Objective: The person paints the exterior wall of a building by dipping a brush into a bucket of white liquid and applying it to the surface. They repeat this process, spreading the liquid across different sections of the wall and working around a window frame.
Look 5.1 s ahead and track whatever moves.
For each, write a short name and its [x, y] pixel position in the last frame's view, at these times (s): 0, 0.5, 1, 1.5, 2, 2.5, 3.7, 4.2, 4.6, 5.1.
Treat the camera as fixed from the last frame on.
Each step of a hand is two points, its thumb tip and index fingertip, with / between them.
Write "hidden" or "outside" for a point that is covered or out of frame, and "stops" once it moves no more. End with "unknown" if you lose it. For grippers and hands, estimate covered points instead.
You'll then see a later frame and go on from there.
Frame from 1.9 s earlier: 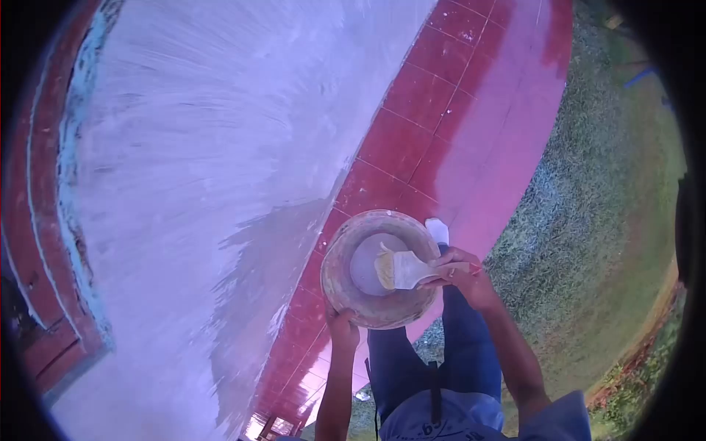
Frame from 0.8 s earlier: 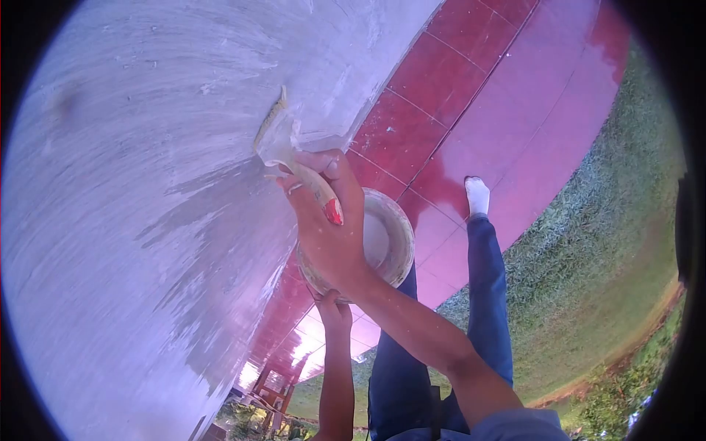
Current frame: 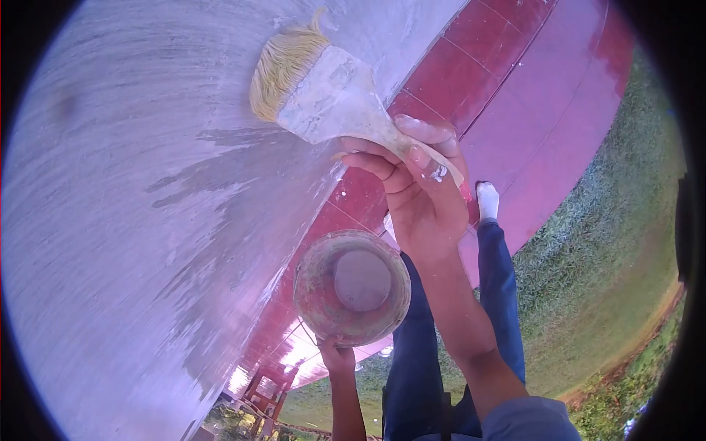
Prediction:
paint-stained bucket: [352, 288] [341, 299] [334, 314] [337, 304] [341, 306] [339, 315] [344, 306] [348, 343] [326, 323] [337, 334]
wide paintbrush with red-tipped handle: [347, 110] [373, 136] [291, 193] [385, 138] [359, 137] [386, 136] [398, 131] [409, 117] [380, 105] [414, 91]
left hand: [336, 338]/[322, 317] [328, 347]/[316, 328] [326, 351]/[318, 332] [327, 350]/[319, 328] [330, 352]/[320, 329] [330, 361]/[317, 344] [336, 353]/[324, 331] [324, 368]/[317, 339] [313, 381]/[308, 351] [324, 390]/[315, 357]
right hand: [410, 147]/[397, 122] [383, 141]/[379, 136] [348, 214]/[341, 194] [390, 139]/[386, 135] [388, 159]/[385, 143] [398, 141]/[392, 137] [399, 136]/[397, 132] [404, 153]/[417, 132] [405, 116]/[392, 105] [414, 94]/[411, 90]

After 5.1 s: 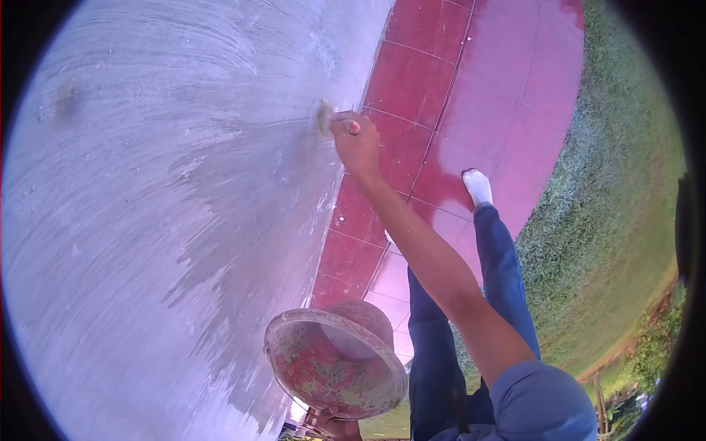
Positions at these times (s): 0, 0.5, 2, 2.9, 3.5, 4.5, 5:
paint-stained bucket: [336, 361] [337, 360] [337, 360] [341, 359] [344, 358] [348, 362] [352, 358]
wide paintbrush with red-tipped handle: [334, 121] [269, 106] [308, 52] [319, 44] [347, 71] [363, 90] outside
left hand: [330, 412]/[322, 383] [329, 412]/[320, 388] [331, 410]/[322, 387] [333, 414]/[331, 392] stops
right hand: [335, 125]/[332, 121] [319, 112]/[300, 103] [321, 52]/[312, 47] [328, 38]/[322, 38] [368, 69]/[364, 68] [370, 79]/[367, 78] outside

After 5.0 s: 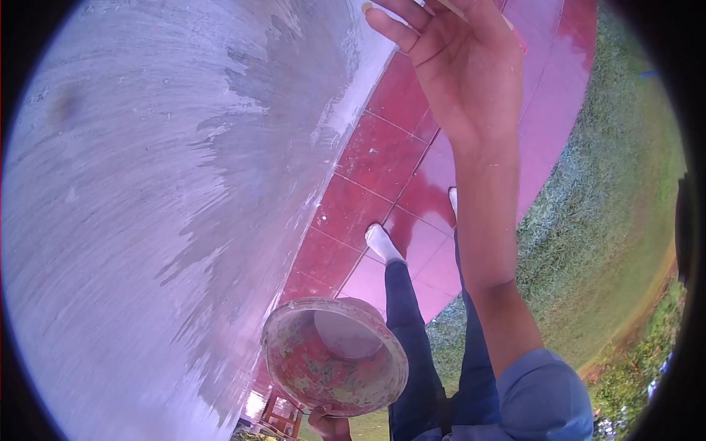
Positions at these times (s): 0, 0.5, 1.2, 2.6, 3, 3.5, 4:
paint-stained bucket: [335, 356] [344, 334] [413, 216] [410, 236] [403, 217] [420, 205] [428, 202]
wide paintbrush with red-tipped handle: [455, 7] [389, 144] [443, 209] [421, 244] [431, 191] [411, 122] [375, 101]
left hand: [322, 411]/[317, 389] [333, 392]/[318, 365] [395, 278]/[369, 247] [391, 289]/[372, 261] [391, 265]/[370, 242] [413, 241]/[400, 226] [421, 232]/[413, 220]
right hand: outside [400, 138]/[395, 137] [455, 222]/[451, 213] [435, 256]/[430, 251] [464, 182]/[449, 182] [438, 124]/[426, 122] [393, 109]/[385, 109]

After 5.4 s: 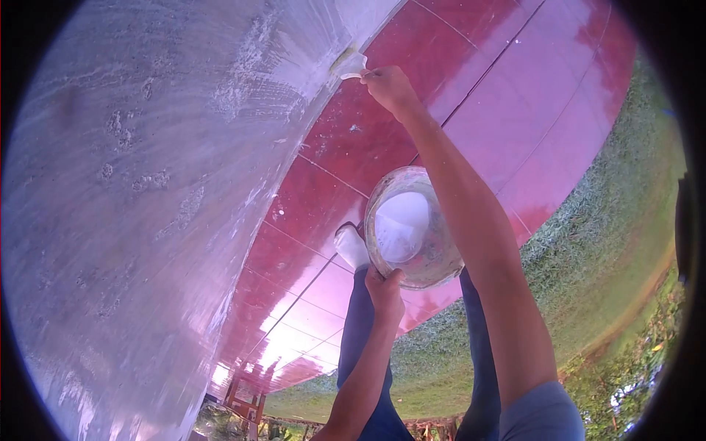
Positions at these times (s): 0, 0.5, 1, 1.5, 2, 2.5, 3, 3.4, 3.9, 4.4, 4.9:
wide paintbrush with red-tipped handle: [354, 67] [322, 10] [343, 76] [295, 65] [332, 83] [292, 90] [317, 107] [203, 186] [336, 115] [281, 126] [356, 91]
left hand: [400, 271]/[392, 253] [403, 271]/[394, 253] [412, 274]/[404, 255] [412, 270]/[403, 252] [402, 268]/[394, 253] [397, 265]/[389, 250] [396, 265]/[386, 249] [400, 260]/[387, 245] [400, 261]/[391, 246] [400, 257]/[391, 245] [412, 259]/[399, 241]
right hand: [366, 75]/[370, 86] [361, 41]/[344, 66] [356, 84]/[362, 96] [326, 91]/[321, 108] [342, 95]/[350, 116] [314, 112]/[316, 136] [325, 122]/[338, 138] [262, 206]/[281, 211] [344, 126]/[352, 137] [321, 158]/[321, 179] [369, 99]/[370, 110]

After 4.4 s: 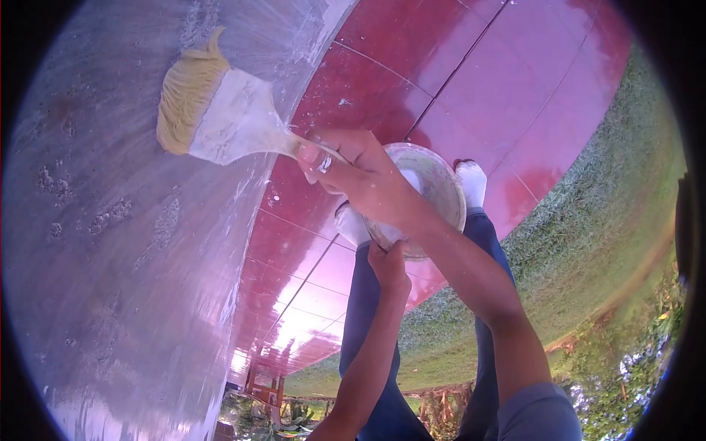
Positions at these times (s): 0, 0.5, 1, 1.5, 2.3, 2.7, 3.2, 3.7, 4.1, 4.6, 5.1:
paint-stained bucket: [419, 196] [410, 199] [404, 196] [416, 191] [419, 192] [410, 188] [420, 189] [420, 182] [417, 181] [420, 181] [428, 190]
wide paintbrush with red-tipped handle: [245, 119] [338, 63] [337, 35] [357, 15] [344, 36] [340, 33] [318, 70] [343, 53] [349, 35] [356, 24] outside
left hand: [402, 239]/[392, 227] [415, 242]/[400, 222] [412, 233]/[402, 219] [412, 234]/[396, 215] [417, 234]/[398, 214] [415, 227]/[402, 213] [420, 227]/[406, 213] [421, 225]/[408, 213] [419, 225]/[407, 209] [416, 226]/[404, 207] [421, 229]/[407, 213]
right hand: [296, 150]/[302, 171] [354, 71]/[356, 82] [331, 64]/[342, 51] [379, 17]/[381, 7] [364, 39]/[358, 31] [338, 56]/[342, 42] [339, 79]/[330, 83] [364, 68]/[355, 75] [367, 50]/[362, 56] [379, 39]/[374, 44] outside/[376, 1]

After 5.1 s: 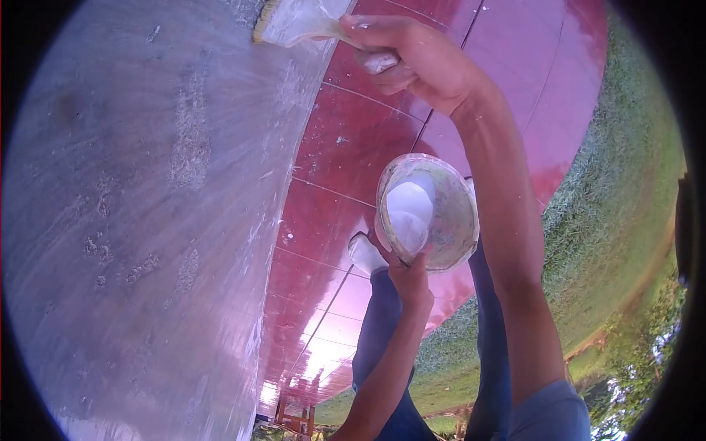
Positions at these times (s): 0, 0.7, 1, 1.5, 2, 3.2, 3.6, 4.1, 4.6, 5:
paint-stained bucket: [428, 213] [424, 217] [433, 220] [426, 219] [444, 336] hidden hidden hidden hidden hidden
wide paintbrush with red-tipped handle: [309, 22] [321, 44] outside [341, 78] hidden hidden hidden hidden hidden hidden
left hand: [426, 251]/[412, 238] [429, 261]/[412, 241] [427, 257]/[411, 240] [426, 265]/[409, 241] [419, 379]/[405, 352] unknown
right hand: [351, 32]/[341, 50] [332, 48]/[337, 61] outside/[335, 1] [346, 82]/[346, 95] unknown

